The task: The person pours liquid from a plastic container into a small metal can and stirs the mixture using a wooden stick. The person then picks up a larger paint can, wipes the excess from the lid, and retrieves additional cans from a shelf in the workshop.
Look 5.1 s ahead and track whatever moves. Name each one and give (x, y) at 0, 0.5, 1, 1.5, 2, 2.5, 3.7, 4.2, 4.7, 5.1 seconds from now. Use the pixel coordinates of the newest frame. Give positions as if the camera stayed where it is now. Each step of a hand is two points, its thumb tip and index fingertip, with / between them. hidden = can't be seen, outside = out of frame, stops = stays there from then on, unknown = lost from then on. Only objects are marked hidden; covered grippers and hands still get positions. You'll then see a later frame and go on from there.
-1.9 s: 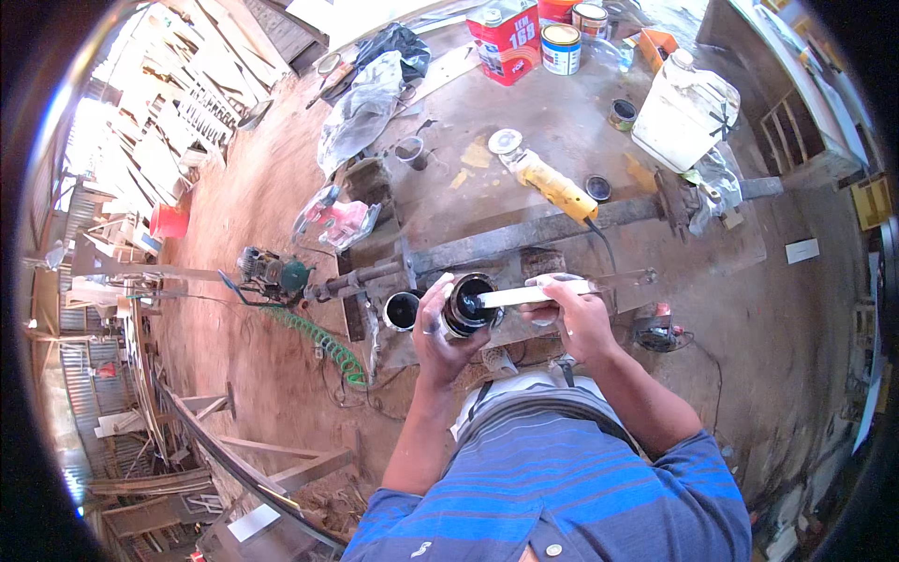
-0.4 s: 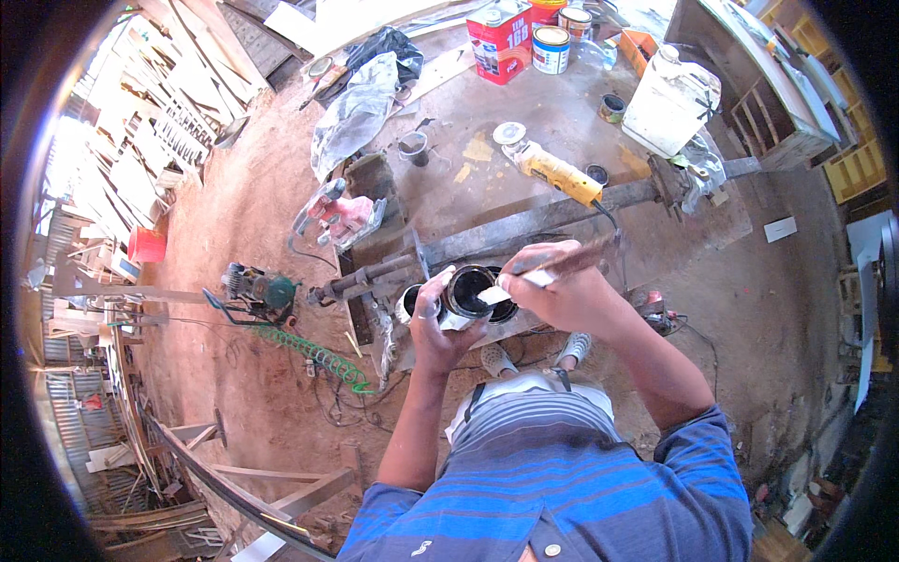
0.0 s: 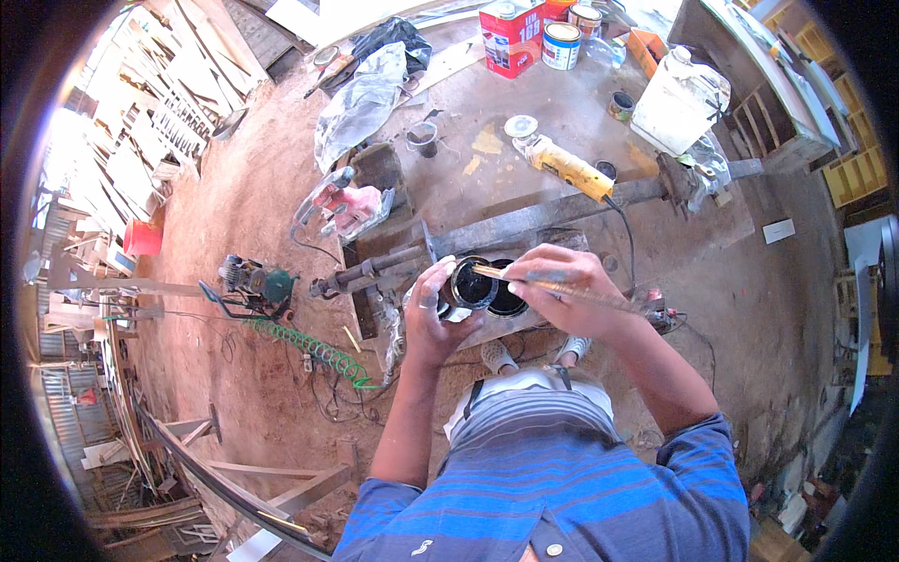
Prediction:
wooden stirring stick: (559, 288) (557, 269) (561, 284) (570, 280) (572, 282) (568, 284) (576, 285) (575, 287) (578, 287) (584, 290)
left hand: (483, 305)/(451, 269) (480, 311)/(456, 271) (481, 312)/(464, 268) (480, 320)/(478, 272) (476, 319)/(482, 271) stops
right hand: (521, 284)/(512, 276) (517, 267)/(510, 271) (521, 288)/(513, 282) (532, 282)/(524, 278) (536, 283)/(527, 277) (541, 285)/(529, 279) (547, 286)/(535, 279) (546, 290)/(536, 283) (553, 289)/(542, 282) (565, 297)/(554, 286)

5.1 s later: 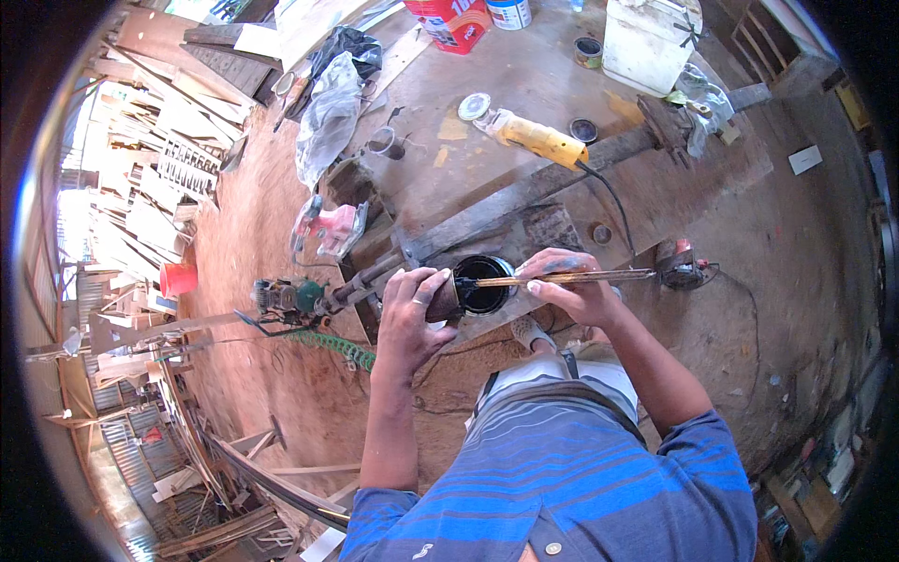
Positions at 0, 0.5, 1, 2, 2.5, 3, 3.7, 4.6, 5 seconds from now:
small dark metal can: (444, 298) (446, 297) (440, 293) (438, 296) (437, 289) (442, 279) (411, 271) (440, 192) (434, 197)
wooden stirring stick: (558, 278) (558, 281) (545, 296) (550, 279) (566, 272) (555, 305) (502, 269) stops
left hand: (450, 322)/(446, 274) (448, 325)/(442, 272) (447, 321)/(432, 272) (448, 323)/(440, 269) (448, 317)/(434, 265) (450, 305)/(436, 258) (425, 289)/(384, 254) (456, 203)/(426, 186) (431, 252)/(401, 238)
right hand: (535, 289)/(523, 278) (527, 292)/(517, 283) (511, 305)/(498, 298) (530, 290)/(518, 279) (550, 282)/(540, 271) (525, 311)/(514, 300) (488, 282)/(493, 272) (679, 121)/(702, 93) (665, 69)/(680, 55)

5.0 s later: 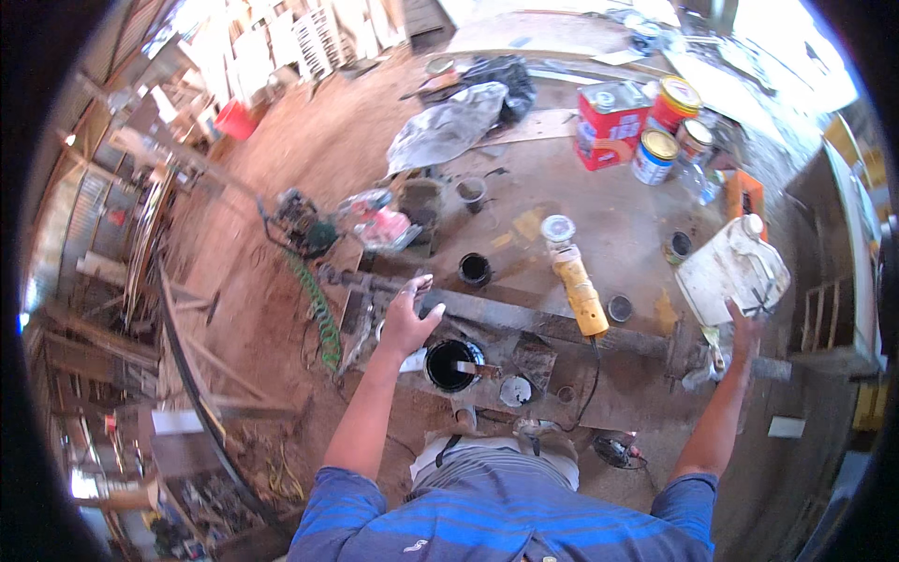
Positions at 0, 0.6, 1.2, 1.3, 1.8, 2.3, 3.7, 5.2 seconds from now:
wooden stirring stick: (476, 368) (476, 368) (437, 334) (432, 333) (441, 342) (440, 341) (444, 343) (450, 331)
white plastic jerrycan: (732, 274) (759, 329) (526, 430) (510, 423) (500, 417) (499, 411) (496, 414) (678, 237)
left hand: (440, 308)/(427, 278) (450, 389)/(446, 333) (457, 349)/(453, 338) (450, 345)/(442, 334) (459, 355)/(453, 339) (457, 353)/(452, 338) (462, 355)/(457, 342) (477, 392)/(438, 341)
right hand: (726, 302)/(748, 296) (769, 380)/(809, 360) (551, 472)/(597, 423) (543, 470)/(576, 414) (524, 451)/(538, 384) (521, 447)/(537, 376) (521, 445)/(527, 375) (670, 265)/(722, 263)

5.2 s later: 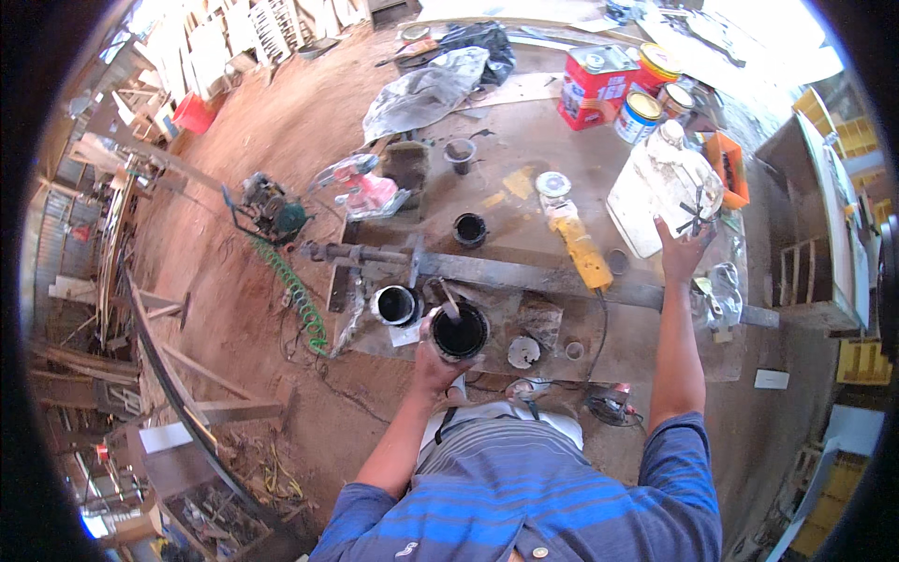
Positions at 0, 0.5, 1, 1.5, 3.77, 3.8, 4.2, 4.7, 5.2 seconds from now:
wooden stirring stick: (445, 299) (514, 321) (464, 368) (466, 356) (517, 329) (519, 328) (508, 336) (519, 329) (487, 353)
white-labelled can of black paint: (458, 333) (467, 334) (436, 306) (431, 291) (473, 288) (473, 288) (473, 283) (469, 280) (467, 277)
left hand: (479, 360)/(432, 312) (476, 365)/(452, 309) (453, 345)/(409, 282) (449, 329)/(403, 268) (467, 313)/(467, 254) (467, 313)/(467, 254) (473, 309)/(464, 250) (472, 308)/(459, 245) (467, 311)/(454, 243)
right hand: (657, 219)/(705, 216) (522, 351)/(530, 291) (443, 362)/(439, 346) (454, 357)/(447, 334) (494, 317)/(496, 307) (497, 317)/(500, 304) (490, 326)/(493, 306) (494, 316)/(499, 300) (475, 348)/(476, 317)

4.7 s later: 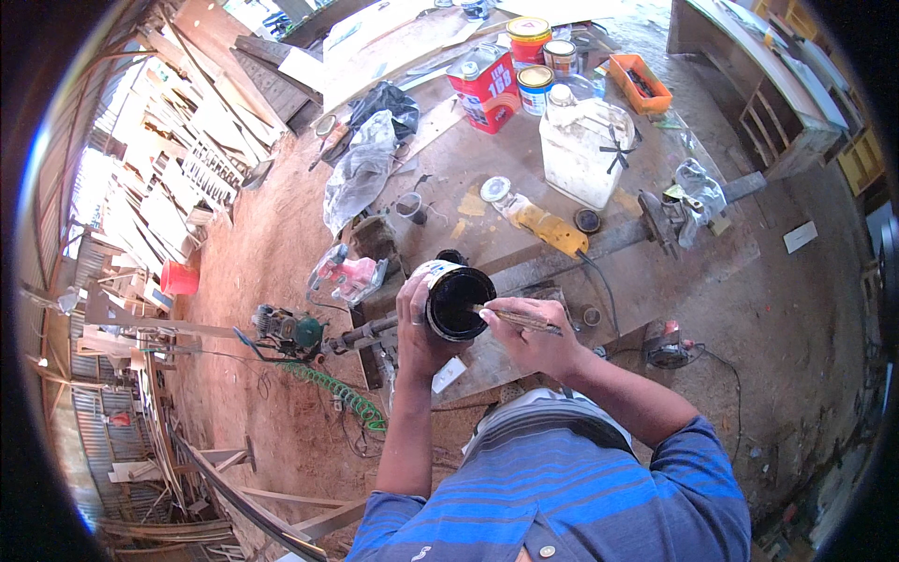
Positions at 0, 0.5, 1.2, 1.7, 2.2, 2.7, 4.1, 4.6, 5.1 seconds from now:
wooden stirring stick: (515, 319) (498, 352) (490, 355) (495, 357) (514, 332) (527, 317) (523, 326) (452, 345) (398, 393)
white-labelled can of black paint: (457, 301) (453, 300) (462, 303) (462, 304) (469, 306) (465, 305) (467, 302) (381, 356) (369, 431)
left hand: (477, 324)/(432, 276) (474, 328)/(428, 277) (483, 331)/(433, 281) (483, 333)/(431, 282) (487, 331)/(447, 281) (483, 331)/(444, 285) (480, 327)/(453, 281) (412, 366)/(361, 341) (394, 433)/(339, 429)
right hand: (489, 319)/(486, 304) (487, 354)/(473, 327) (482, 355)/(460, 334) (489, 359)/(462, 335) (496, 331)/(490, 307) (500, 316)/(500, 306) (509, 322)/(490, 304) (426, 347)/(438, 354) (393, 403)/(377, 400)

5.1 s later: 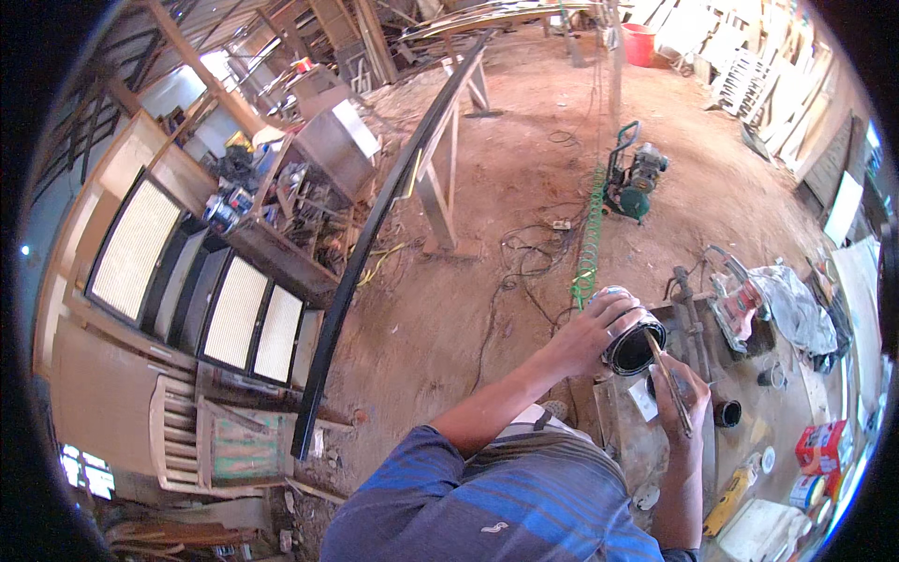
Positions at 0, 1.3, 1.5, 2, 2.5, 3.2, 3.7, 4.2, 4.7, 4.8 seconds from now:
wooden stirring stick: (670, 382) (620, 385) (621, 393) (661, 419) (665, 437) (731, 393) (741, 361) (714, 415) (715, 428) (716, 434)
white-labelled can of black paint: (629, 337) (583, 342) (601, 341) (650, 358) (671, 384) (667, 354) (657, 359) (671, 367) (683, 393) (686, 395)
left hand: (617, 358)/(641, 309) (573, 373)/(587, 314) (591, 367)/(608, 312) (626, 376)/(667, 332) (646, 395)/(695, 365) (640, 389)/(685, 313) (623, 409)/(672, 305) (645, 396)/(697, 327) (656, 413)/(710, 365) (661, 413)/(714, 367)
right hand: (659, 373)/(664, 356) (610, 386)/(612, 367) (605, 388)/(611, 377) (657, 400)/(661, 395) (654, 438)/(676, 414) (755, 394)/(739, 389) (782, 356)/(763, 351) (695, 410)/(701, 391) (706, 411)/(709, 405) (707, 417)/(710, 411)

